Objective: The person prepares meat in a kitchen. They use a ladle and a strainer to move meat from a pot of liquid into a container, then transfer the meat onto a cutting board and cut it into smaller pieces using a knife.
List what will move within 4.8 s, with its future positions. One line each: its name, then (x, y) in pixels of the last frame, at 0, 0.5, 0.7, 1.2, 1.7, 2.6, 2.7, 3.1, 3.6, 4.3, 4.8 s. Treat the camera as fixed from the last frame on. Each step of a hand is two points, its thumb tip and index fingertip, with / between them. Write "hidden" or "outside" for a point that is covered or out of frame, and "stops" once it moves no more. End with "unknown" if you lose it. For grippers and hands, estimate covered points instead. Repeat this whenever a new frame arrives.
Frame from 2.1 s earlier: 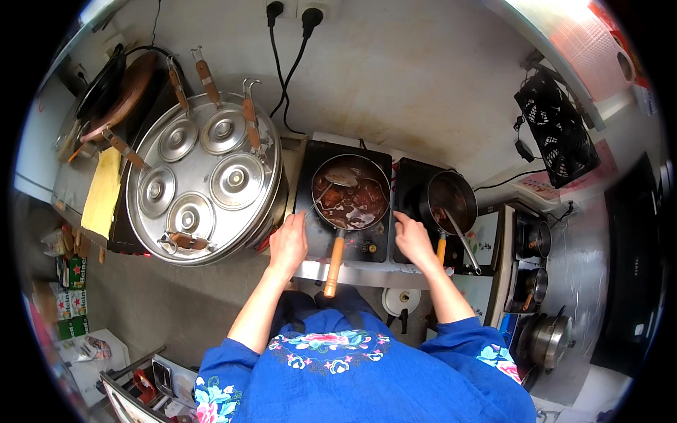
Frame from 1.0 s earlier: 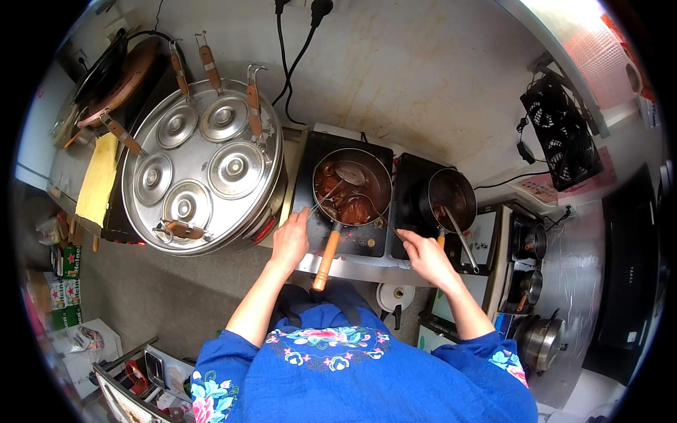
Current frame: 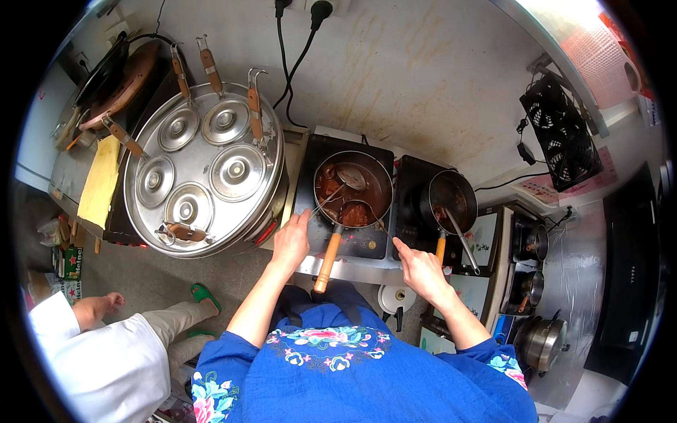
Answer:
metal ladle: (376, 221) (379, 216) (378, 212) (378, 213) (383, 216) (376, 236) (353, 245) (221, 349) (138, 409) (128, 419) (120, 408)
large chunk of braised meat: (355, 215) (358, 213) (357, 213) (356, 205) (362, 200) (359, 216) (333, 226) (210, 342) (142, 398) (138, 410) (138, 410)
left hand: (304, 227)/(306, 210) (299, 232)/(306, 209) (297, 229)/(302, 205) (298, 229)/(303, 207) (310, 221)/(313, 214) (243, 297)/(241, 289) (242, 318)/(240, 312) (247, 371)/(244, 365) outside/(229, 422) outside outside/(215, 419)
right hand: (406, 260)/(398, 239) (412, 235)/(403, 226) (417, 228)/(406, 224) (414, 224)/(403, 222) (417, 233)/(406, 229) (422, 266)/(411, 258) (414, 276)/(401, 267) (251, 352)/(248, 346) (132, 401)/(136, 400) (133, 415)/(130, 412) (124, 399)/(125, 401)

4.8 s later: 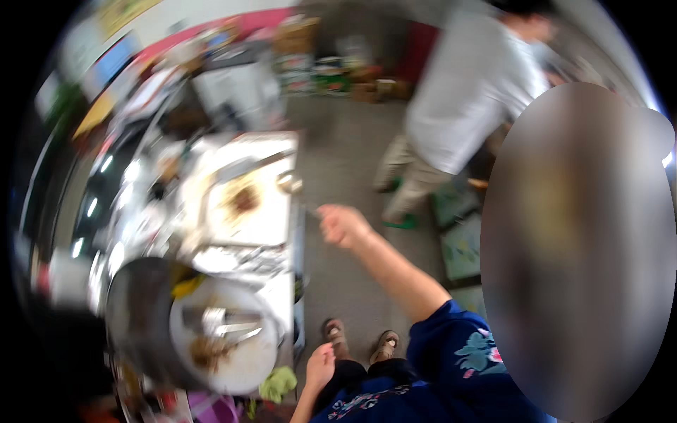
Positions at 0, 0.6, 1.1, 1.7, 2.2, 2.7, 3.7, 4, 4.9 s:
metal ladle: (295, 192) (572, 354) (564, 361) (563, 363) (561, 357) (559, 354) (560, 369) (559, 370) (553, 373)
scoop of braised meat pieces: hidden hidden hidden hidden hidden (561, 345) (565, 358) (564, 359) (556, 362)
left hand: (331, 351)/(331, 345) (417, 343)/(415, 339) (506, 364)/(506, 358) (548, 359)/(548, 354) (548, 363)/(548, 358) (547, 362)/(548, 356) (520, 392)/(526, 387) (518, 390)/(525, 382) (530, 369)/(538, 367)
right hand: (327, 212)/(319, 210) (564, 385)/(559, 379) (555, 377)/(559, 371) (553, 385)/(559, 375) (559, 369)/(559, 363) (558, 368)/(556, 365) (558, 383)/(555, 379) (556, 385)/(553, 380) (549, 392)/(549, 386)

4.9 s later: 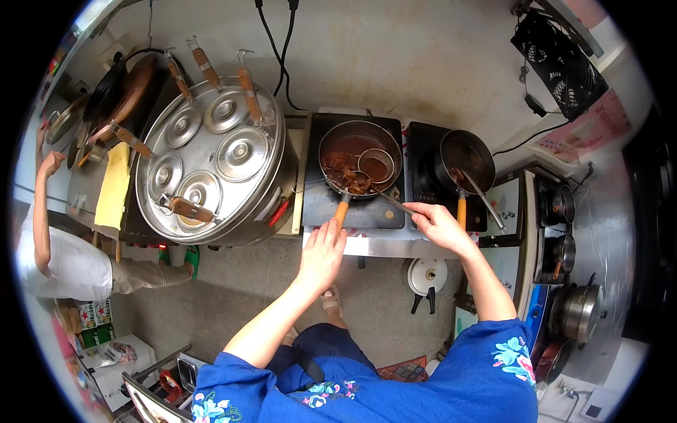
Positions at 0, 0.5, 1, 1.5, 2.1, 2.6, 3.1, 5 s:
metal ladle: (379, 194) (378, 196) (376, 193) (377, 183) (386, 172) (385, 169) (388, 170) hidden
scoop of braised meat pieces: (357, 182) (355, 183) (354, 179) (357, 169) (363, 163) (363, 160) (365, 159) (149, 410)
left hand: (333, 250)/(342, 229) (332, 253)/(341, 232) (333, 259)/(338, 238) (299, 300)/(298, 279) (285, 310)/(276, 294) (290, 309)/(282, 294) (293, 310)/(285, 295) outside
right hand: (415, 216)/(406, 204) (411, 224)/(402, 211) (412, 220)/(402, 209) (415, 206)/(406, 200) (422, 187)/(411, 184) (421, 180)/(411, 179) (423, 183)/(413, 180) (145, 404)/(148, 403)

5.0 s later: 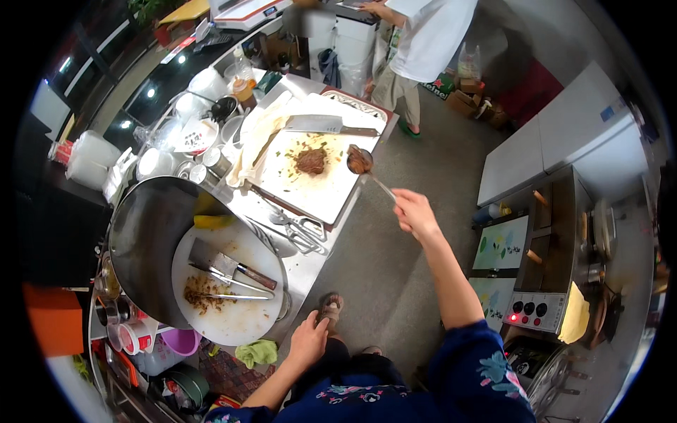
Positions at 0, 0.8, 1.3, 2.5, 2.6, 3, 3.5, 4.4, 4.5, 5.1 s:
scoop of braised meat pieces: (359, 161) (327, 151) stops
left hand: (326, 333)/(327, 320) (327, 330)/(328, 316) (392, 339)/(400, 329) (463, 398)/(469, 394) (468, 400)/(474, 396) outside/(490, 422) outside stops
right hand: (397, 197)/(388, 194) (377, 180)/(380, 170) (506, 340)/(499, 331) outside outside outside outside outside outside outside

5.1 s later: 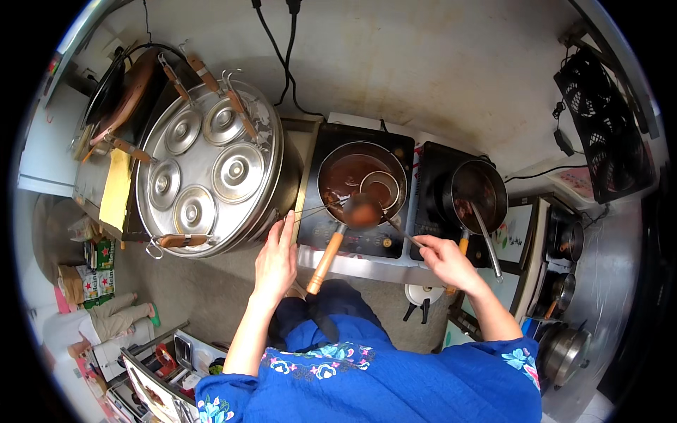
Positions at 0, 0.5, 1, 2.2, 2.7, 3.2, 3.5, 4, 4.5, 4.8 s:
wide-bladed kitchen knife: (134, 392) (134, 392) (134, 392) (140, 395) (143, 406) stops
left hand: (294, 248)/(289, 213) (281, 279)/(284, 257) (222, 346)/(220, 339) (162, 382)/(162, 382) (173, 389)/(172, 395) stops
right hand: (422, 250)/(414, 238) (398, 212)/(391, 207) (303, 243)/(316, 230) (144, 369)/(142, 372) (147, 384)/(150, 375) stops

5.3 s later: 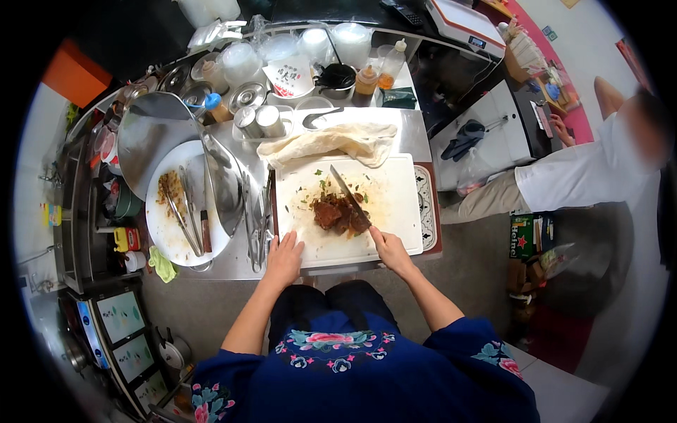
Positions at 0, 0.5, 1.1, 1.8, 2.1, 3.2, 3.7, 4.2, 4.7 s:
wide-bladed kitchen knife: (351, 198) (357, 195) (359, 197) (362, 202) (361, 201) (357, 199) (360, 198) (380, 193) (363, 192)
right hand: (370, 228)/(376, 245) (372, 223)/(374, 246) (374, 227)/(377, 243) (382, 234)/(386, 251) (394, 280)/(406, 289) (376, 230)/(380, 247) (378, 224)/(383, 239) (397, 221)/(401, 238) (375, 222)/(376, 248)

